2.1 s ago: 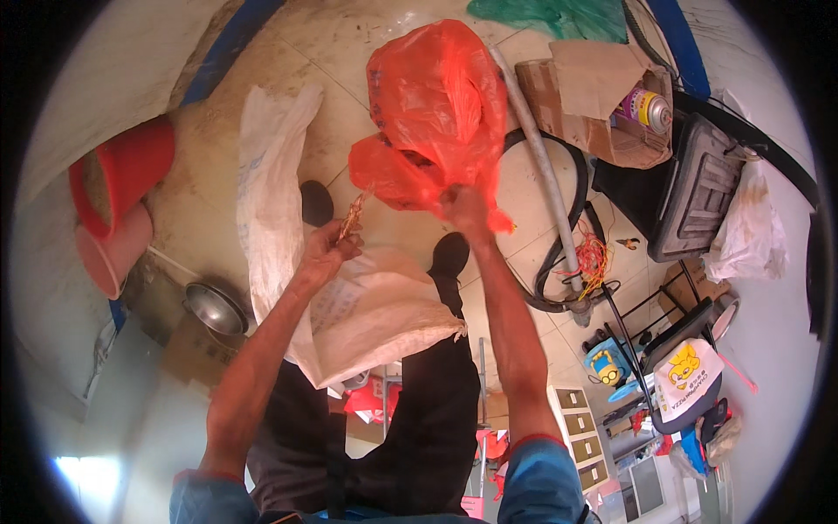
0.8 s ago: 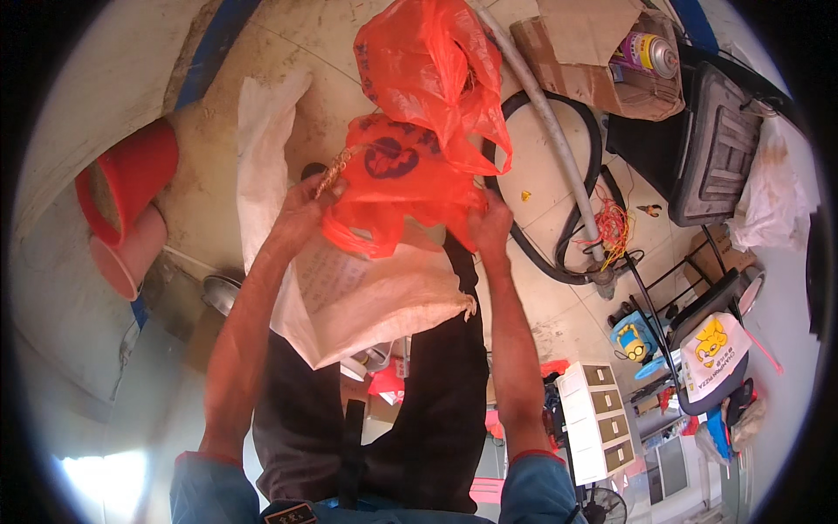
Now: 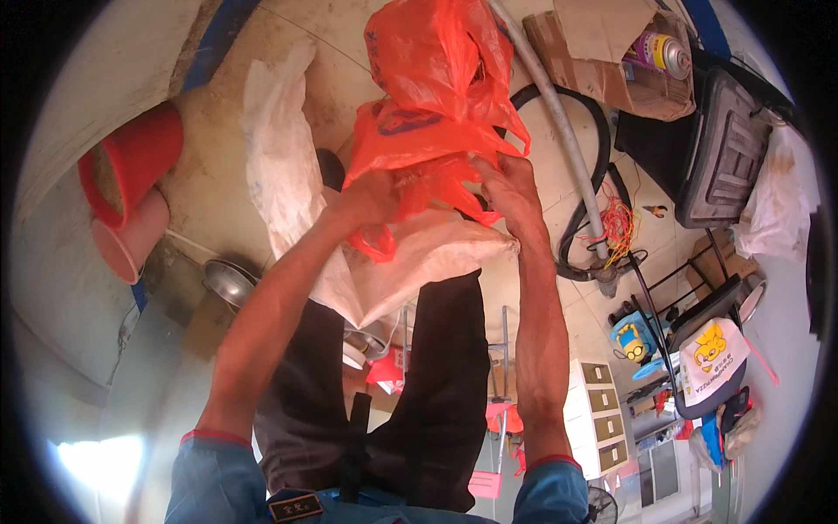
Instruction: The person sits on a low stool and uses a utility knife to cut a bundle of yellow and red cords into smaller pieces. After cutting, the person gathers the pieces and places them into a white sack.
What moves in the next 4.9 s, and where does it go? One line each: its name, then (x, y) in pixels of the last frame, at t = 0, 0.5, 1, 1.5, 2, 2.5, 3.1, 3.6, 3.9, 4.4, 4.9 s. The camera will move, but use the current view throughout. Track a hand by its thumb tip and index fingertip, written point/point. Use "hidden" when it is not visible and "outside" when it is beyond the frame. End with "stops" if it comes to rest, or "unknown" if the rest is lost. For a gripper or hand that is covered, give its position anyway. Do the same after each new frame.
red plastic bag with dark logo: (422, 155) (413, 156) (415, 161) (421, 154) (586, 224) (586, 224) (586, 224) (586, 224) hidden hidden hidden
white woven sack: (347, 269) (347, 269) (347, 269) (367, 245) (354, 238) (442, 179) (427, 227) (394, 169) (444, 114) (438, 112) (462, 110)
left hand: (399, 189)/(403, 176) (380, 165)/(388, 158) (392, 162)/(395, 147) (374, 243)/(384, 204) (305, 299)/(340, 267) (525, 297)/(552, 283) (364, 223)/(397, 186) (356, 56)/(397, 34) (551, 46)/(600, 49) (479, 61)/(478, 3) (463, 56)/(474, 26)
right hand: (472, 154)/(471, 164) (473, 143)/(477, 134) (489, 154)/(493, 147) (533, 133)/(530, 131) (522, 194)/(485, 216) (600, 243)/(564, 238) (547, 274)/(541, 278) (519, 246)/(509, 251) (535, 230)/(525, 229) (526, 226)/(516, 224) (517, 262)/(510, 266)

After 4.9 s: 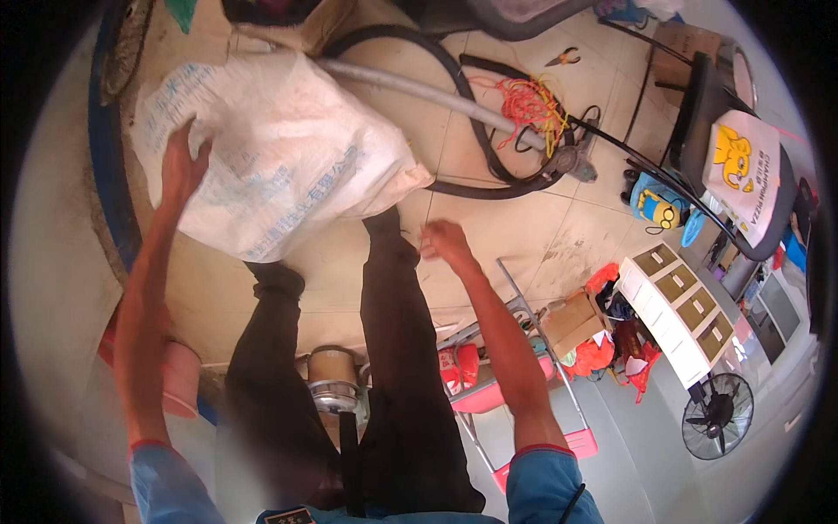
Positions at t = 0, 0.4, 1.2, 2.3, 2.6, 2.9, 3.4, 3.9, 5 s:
bunch of black connectors with thin wires: hidden hidden hidden (379, 260) (379, 260) (375, 251) (357, 253) (378, 261) (444, 244)
left hand: (207, 139)/(193, 115) (250, 383)/(247, 374) (312, 445)/(314, 441) (377, 414)/(361, 402) (392, 331)/(383, 324) (399, 326)/(391, 320) (415, 307)/(403, 302) (420, 293)/(411, 288) (415, 302)/(414, 295)
right hand: (422, 226)/(422, 234) (527, 351)/(523, 359) (517, 437)/(508, 437) (463, 307)/(457, 306) (388, 273)/(392, 267) (370, 251)/(378, 251) (355, 247)/(357, 252) (394, 273)/(386, 274) (448, 238)/(447, 241)

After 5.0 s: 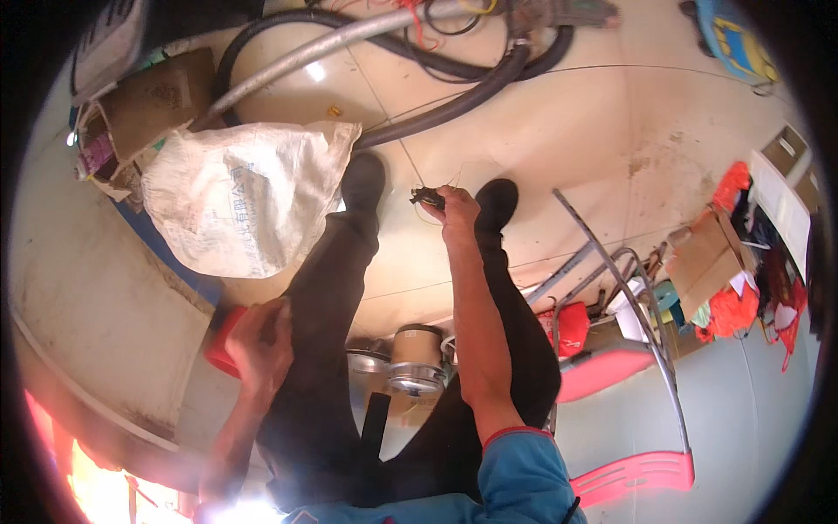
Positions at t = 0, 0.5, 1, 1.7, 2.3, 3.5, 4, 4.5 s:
bunch of black connectors with thin wires: (428, 199) (487, 426) (727, 465) hidden hidden hidden hidden hidden
left hand: (284, 313)/(282, 306) (459, 333)/(484, 308) (768, 425)/(752, 395) unknown
right hand: (439, 188)/(442, 191) (517, 435)/(509, 416) (713, 472)/(716, 451) unknown

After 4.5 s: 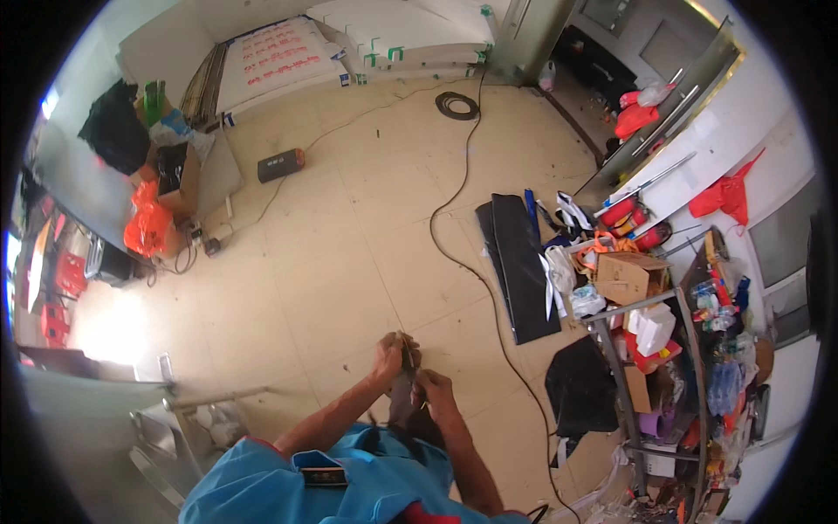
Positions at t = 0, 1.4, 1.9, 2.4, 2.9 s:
bunch of black connectors with thin wires: (410, 359) (516, 84) (545, 80) (563, 67) (578, 74)
left hand: (399, 334)/(409, 341) (518, 82)/(517, 89) (543, 80)/(540, 84) (565, 65)/(563, 69) (577, 70)/(578, 75)
right hand: (416, 373)/(411, 382) (517, 82)/(516, 84) (548, 75)/(548, 79) (586, 94)/(584, 96) (606, 101)/(604, 102)

